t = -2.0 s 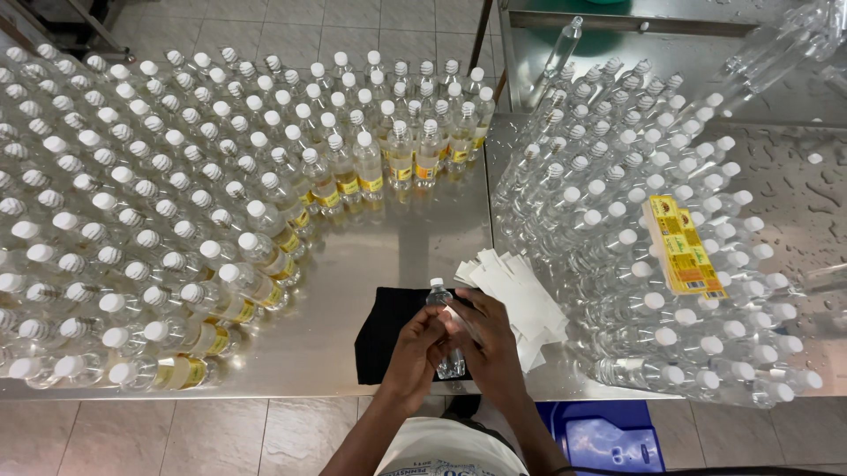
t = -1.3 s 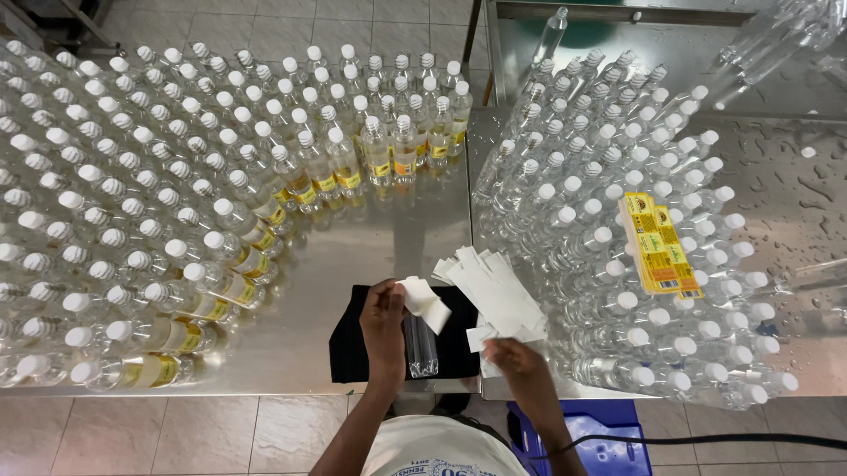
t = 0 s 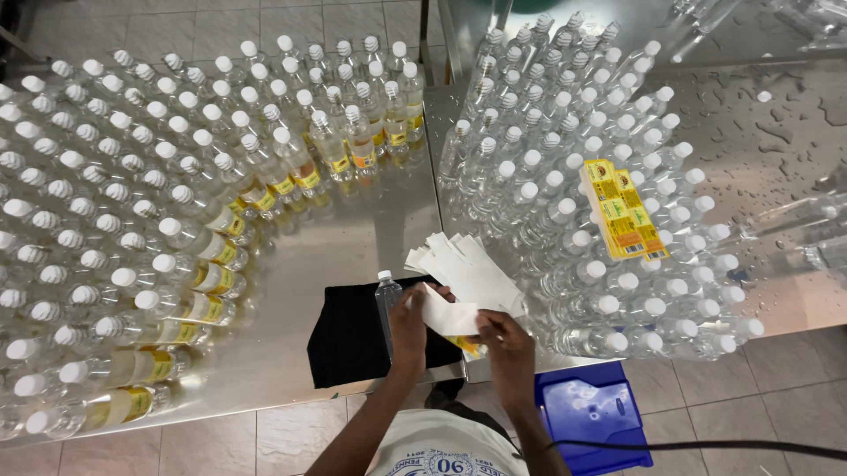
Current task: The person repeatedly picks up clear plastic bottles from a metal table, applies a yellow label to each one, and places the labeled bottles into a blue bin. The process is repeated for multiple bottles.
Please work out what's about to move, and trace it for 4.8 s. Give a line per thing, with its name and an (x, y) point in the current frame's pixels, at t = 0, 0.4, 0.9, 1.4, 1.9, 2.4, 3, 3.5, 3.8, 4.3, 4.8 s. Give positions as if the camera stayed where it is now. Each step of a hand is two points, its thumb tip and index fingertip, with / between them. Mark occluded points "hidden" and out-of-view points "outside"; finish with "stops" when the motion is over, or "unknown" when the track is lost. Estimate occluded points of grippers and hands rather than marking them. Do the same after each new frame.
clear plastic bottle with white cap: (393, 317) (393, 317) (393, 317) (393, 317) (393, 317) (393, 317) (393, 317) (391, 314) (350, 312) (281, 359) (204, 377)
yellow bottle label: (454, 321) (573, 320) (467, 308) (391, 310) (396, 342) (396, 345) (397, 344) (405, 336) (384, 328) (319, 363) (226, 371)
white label backing strip: (442, 309) (454, 276) hidden hidden hidden hidden hidden hidden hidden hidden hidden
left hand: (421, 288)/(436, 289) (423, 254)/(428, 251) (462, 312)/(459, 300) (383, 320)/(384, 317) (388, 353)/(388, 356) (389, 349)/(392, 363) (392, 350)/(394, 363) (382, 353)/(362, 342) (384, 343)/(371, 321) (345, 377)/(333, 343) (251, 366)/(220, 364)
right hand: (482, 322)/(477, 315) (612, 334)/(608, 330) (486, 305)/(481, 299) (411, 331)/(405, 327) (413, 344)/(416, 341) (411, 341)/(416, 346) (410, 342)/(420, 341) (397, 354)/(421, 333) (382, 358)/(412, 321) (338, 379)/(330, 344) (350, 365)/(344, 325)

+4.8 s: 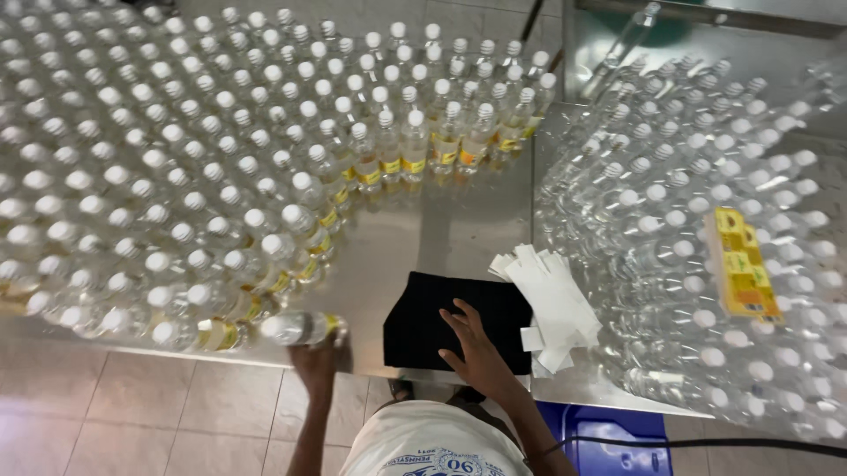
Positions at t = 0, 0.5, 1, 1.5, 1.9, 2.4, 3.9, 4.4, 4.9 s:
clear plastic bottle with white cap: (304, 328) (274, 305) stops
yellow bottle label: (322, 328) (283, 309) stops
yellow bottle label: hidden (759, 272) (741, 265) (563, 303) (506, 323) (451, 322) (485, 352) (521, 321) (535, 336)
clear plastic bottle with white cap: hidden hidden hidden (674, 273) (635, 249) (483, 330) (490, 313) stops
white label backing strip: hidden hidden hidden hidden hidden hidden (482, 352) (517, 321) (531, 336)
left hand: (339, 329)/(309, 320) (295, 316)/(266, 319) (434, 315)/(407, 299) (550, 291)/(543, 281) (487, 311)/(487, 306) (446, 318)/(460, 311) (489, 309)/(492, 302) (518, 318)/(514, 289) (517, 314)/(516, 308)
right hand: (442, 351)/(443, 312) (703, 305)/(715, 291) (758, 280)/(766, 278) (597, 299)/(590, 292) (619, 225)/(633, 223) (487, 280)/(514, 281) (514, 323)/(503, 323) (533, 325)/(525, 331) (551, 318)/(553, 306)

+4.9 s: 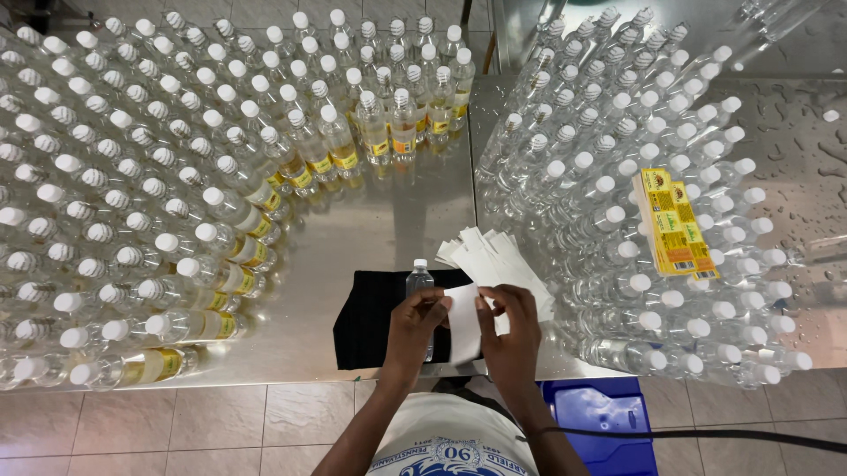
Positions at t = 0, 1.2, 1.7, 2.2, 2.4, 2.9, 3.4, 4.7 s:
yellow bottle label: (463, 323) (456, 325) (442, 290) (461, 311) (443, 317) (453, 327) (455, 318) (456, 318)
white label backing strip: (463, 323) (452, 321) (441, 287) (466, 307) (448, 315) (456, 325) (449, 316) (449, 323)
left hand: (448, 301)/(449, 295) (448, 303)/(454, 308) (403, 285)/(414, 284) (452, 326)/(449, 300) (475, 329)/(473, 297) (469, 328)/(475, 305) (445, 320)/(454, 309) (436, 308)/(443, 305)
right hand: (479, 302)/(481, 289) (455, 315)/(454, 299) (468, 313)/(465, 296) (484, 316)/(486, 286) (478, 324)/(482, 291) (476, 320)/(468, 323) (456, 323)/(454, 323) (513, 298)/(498, 287)

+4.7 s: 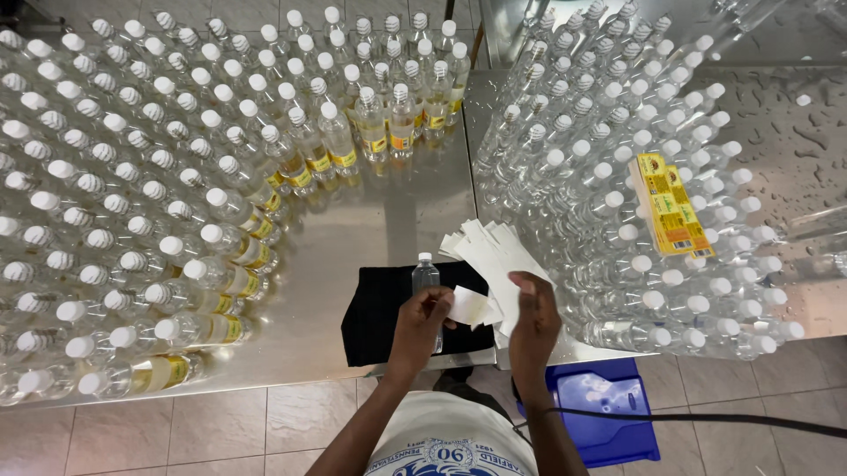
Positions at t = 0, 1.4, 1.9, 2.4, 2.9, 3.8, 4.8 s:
yellow bottle label: (470, 307) (391, 290) (431, 292) (421, 318) (422, 322) (426, 322) (391, 305)
clear plastic bottle with white cap: (426, 300) (426, 300) (426, 300) (426, 300) (426, 300) (426, 300) (361, 300)
white label backing strip: (472, 308) (482, 286) stops
left hand: (450, 298)/(456, 295) (378, 292)/(384, 285) (419, 331)/(425, 335) (417, 326)/(415, 342) (418, 326)/(418, 340) (424, 331)/(420, 339) (405, 324)/(390, 299)
right hand: (527, 283)/(511, 274) (474, 291)/(488, 268) (452, 304)/(454, 299) (447, 325)/(452, 328) (446, 328)/(453, 326) (431, 333)/(448, 323) (403, 344)/(437, 304)

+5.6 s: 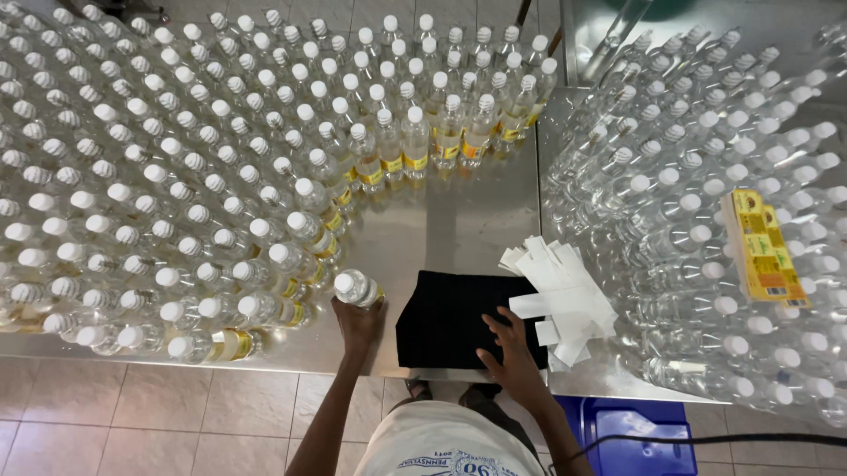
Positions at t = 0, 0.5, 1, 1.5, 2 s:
yellow bottle label: (367, 292) (371, 215) (395, 180) stops
clear plastic bottle with white cap: (359, 288) (363, 203) (388, 170) stops
yellow bottle label: hidden hidden (775, 250) (759, 243) (792, 235)
left hand: (385, 300)/(347, 286) (375, 231)/(360, 234) (389, 213)/(374, 199) (551, 304)/(550, 292) (627, 211)/(602, 182)
right hand: (479, 351)/(483, 318) (531, 352)/(539, 323) (705, 299)/(710, 285) (745, 262)/(769, 247) (778, 260)/(795, 249)

